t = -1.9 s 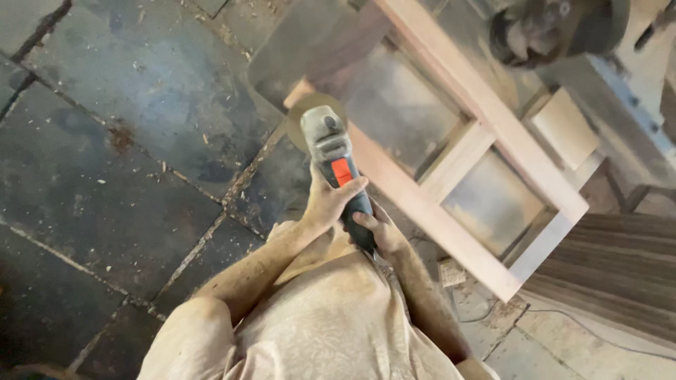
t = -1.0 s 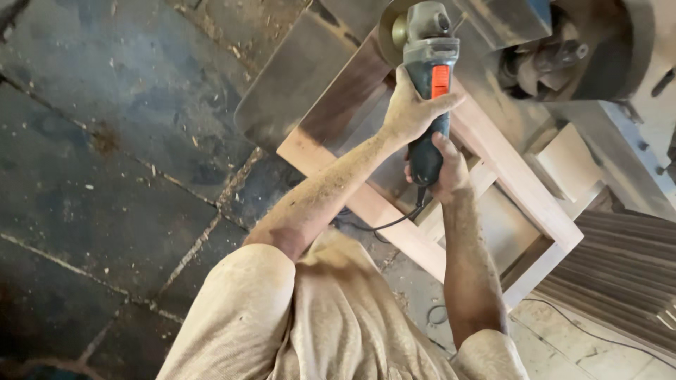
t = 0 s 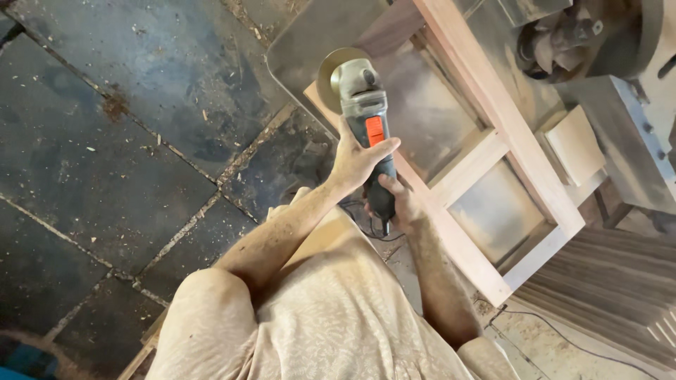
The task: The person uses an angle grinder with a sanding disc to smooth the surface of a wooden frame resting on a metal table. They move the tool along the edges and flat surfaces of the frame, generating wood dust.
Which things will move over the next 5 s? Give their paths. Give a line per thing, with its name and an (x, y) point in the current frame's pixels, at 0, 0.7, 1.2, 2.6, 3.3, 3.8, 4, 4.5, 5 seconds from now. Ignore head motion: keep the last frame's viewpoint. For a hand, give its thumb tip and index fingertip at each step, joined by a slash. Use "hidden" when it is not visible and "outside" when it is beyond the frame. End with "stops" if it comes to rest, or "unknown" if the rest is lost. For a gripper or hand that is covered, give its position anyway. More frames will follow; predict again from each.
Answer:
angle grinder with orange switch: (368, 127) (410, 214) (392, 118) (526, 204) (465, 55) (417, 97) (401, 118) (362, 181) (451, 89)
left hand: (394, 141)/(365, 120) (438, 235)/(413, 194) (422, 133)/(388, 101) (554, 235)/(551, 187) (498, 69)/(462, 43) (452, 112)/(421, 78) (438, 135)/(408, 99) (384, 206)/(349, 171) (487, 104)/(461, 71)
right hand: (382, 175)/(370, 172) (417, 259)/(401, 246) (405, 170)/(392, 165) (501, 240)/(473, 231) (457, 112)/(437, 117) (423, 154)/(407, 139) (410, 178)/(394, 161) (388, 230)/(375, 206) (455, 147)/(435, 154)

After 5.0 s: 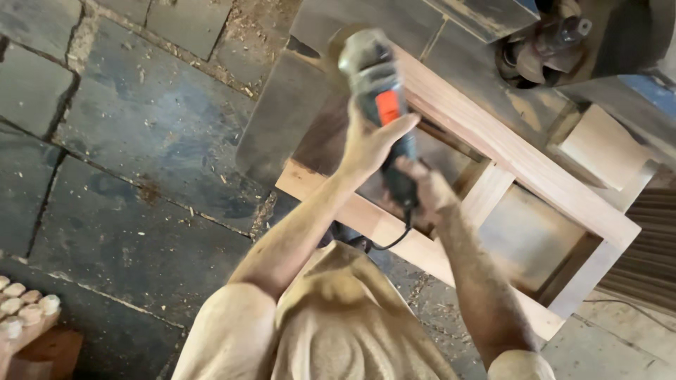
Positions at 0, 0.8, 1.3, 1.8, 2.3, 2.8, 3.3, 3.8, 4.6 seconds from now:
angle grinder with orange switch: (381, 103) (334, 165) (340, 206) (315, 167) (388, 46) (352, 90) (296, 152) (340, 196) (449, 267)
left hand: (413, 116)/(384, 84) (354, 178)/(319, 146) (362, 219)/(331, 190) (339, 179)/(309, 149) (413, 56)/(380, 36) (369, 101)/(338, 75) (314, 163)/(286, 138) (357, 211)/(329, 182) (471, 309)/(466, 266)
right hand: (400, 160)/(389, 166) (356, 212)/(350, 206) (365, 248)/(359, 240) (346, 214)/(341, 187) (404, 99)/(383, 108) (376, 139)/(363, 147) (319, 198)/(315, 195) (366, 239)/(357, 234) (444, 306)/(425, 300)

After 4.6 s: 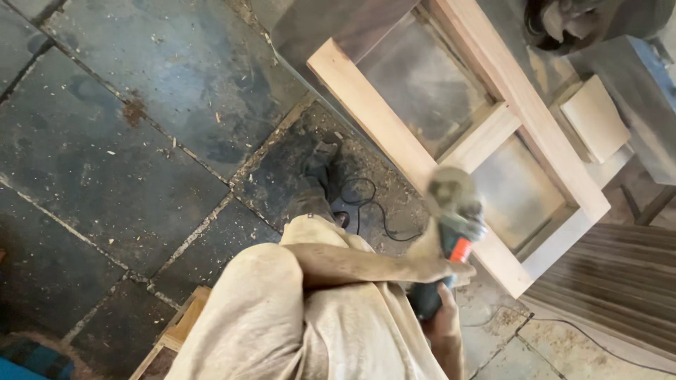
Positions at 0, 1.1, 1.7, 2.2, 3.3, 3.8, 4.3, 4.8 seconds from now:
angle grinder with orange switch: (452, 241) (414, 7) (460, 129) (507, 191) (419, 50) (382, 100) (362, 155) (363, 126)
left hand: (474, 275)/(473, 232) (440, 21)/outside (479, 152)/(461, 116) (526, 218)/(513, 188) (443, 62)/(420, 36) (405, 115)/(384, 84) (382, 174)/(362, 142) (386, 140)/(365, 109)
right hand: (441, 285)/(422, 280) (407, 77)/(399, 79) (441, 181)/(428, 174) (479, 233)/(466, 222) (404, 108)/(393, 111) (373, 159)/(365, 152) (357, 210)/(352, 196) (365, 181)/(360, 169)

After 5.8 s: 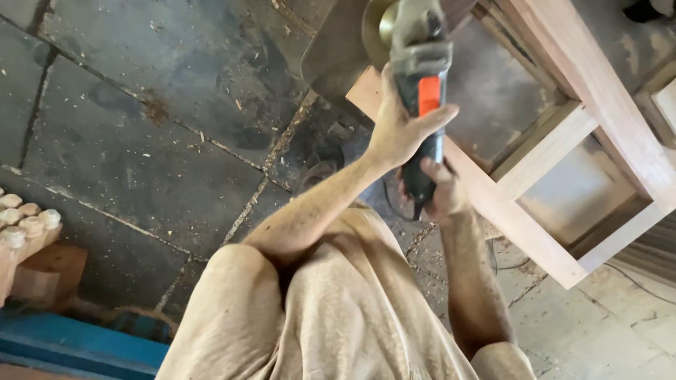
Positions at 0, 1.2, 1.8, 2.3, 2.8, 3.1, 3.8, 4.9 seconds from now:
angle grinder with orange switch: (420, 93) (443, 220) (482, 260) (370, 131) (412, 171) (432, 198) (485, 252) (454, 234)
left hand: (452, 110)/(413, 63) (467, 249)/(445, 197) (500, 292)/(519, 249) (399, 156)/(359, 102) (438, 200)/(404, 137) (452, 227)/(418, 163) (504, 281)/(487, 217) (472, 270)/(468, 212)
right hand: (426, 161)/(409, 156) (431, 269)/(420, 253) (455, 291)/(435, 275) (376, 193)/(372, 166) (406, 227)/(397, 205) (422, 246)/(409, 232) (462, 285)/(446, 267) (421, 268)/(411, 251)

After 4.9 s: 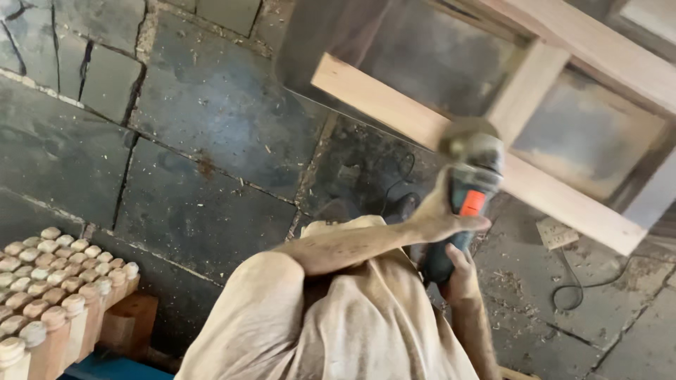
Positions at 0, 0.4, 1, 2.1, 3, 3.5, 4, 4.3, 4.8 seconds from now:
angle grinder with orange switch: (467, 198) (331, 115) (379, 132) (571, 226) (566, 217) (578, 227) (591, 243) (589, 248) (552, 225)
left hand: (486, 224)/(465, 167) (351, 122)/(313, 83) (398, 147)/(353, 97) (589, 256)/(584, 195) (573, 243)/(571, 214) (591, 256)/(587, 221) (606, 269)/(598, 220) (607, 276)/(598, 216) (574, 252)/(564, 192)
right hand: (449, 247)/(437, 235) (344, 176)/(352, 155) (385, 192)/(378, 182) (540, 266)/(520, 247) (540, 259)/(522, 239) (545, 264)/(529, 245) (563, 275)/(543, 256) (559, 278)/(535, 263) (518, 262)/(493, 251)

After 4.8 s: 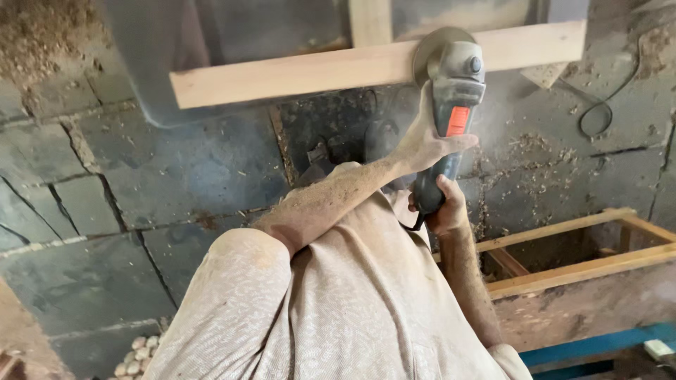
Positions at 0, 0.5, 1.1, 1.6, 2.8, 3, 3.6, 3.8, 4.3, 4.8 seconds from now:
angle grinder with orange switch: (451, 118) (342, 130) (257, 121) (418, 107) (552, 114) (479, 120) (559, 91) (539, 92) (512, 94) (491, 95)
left hand: (472, 141)/(439, 77) (358, 146)/(313, 94) (279, 132)/(240, 98) (443, 128)/(415, 78) (575, 143)/(542, 73) (510, 142)/(477, 88) (587, 116)/(554, 47) (566, 114)/(528, 55) (539, 118)/(513, 59) (519, 115)/(488, 59)
right hand: (443, 176)/(422, 174) (356, 185)/(344, 187) (288, 170)/(293, 153) (414, 161)/(406, 149) (527, 170)/(505, 162) (473, 177)/(458, 161) (536, 144)/(512, 137) (523, 144)/(502, 137) (495, 147)/(478, 139) (480, 148)/(466, 140)

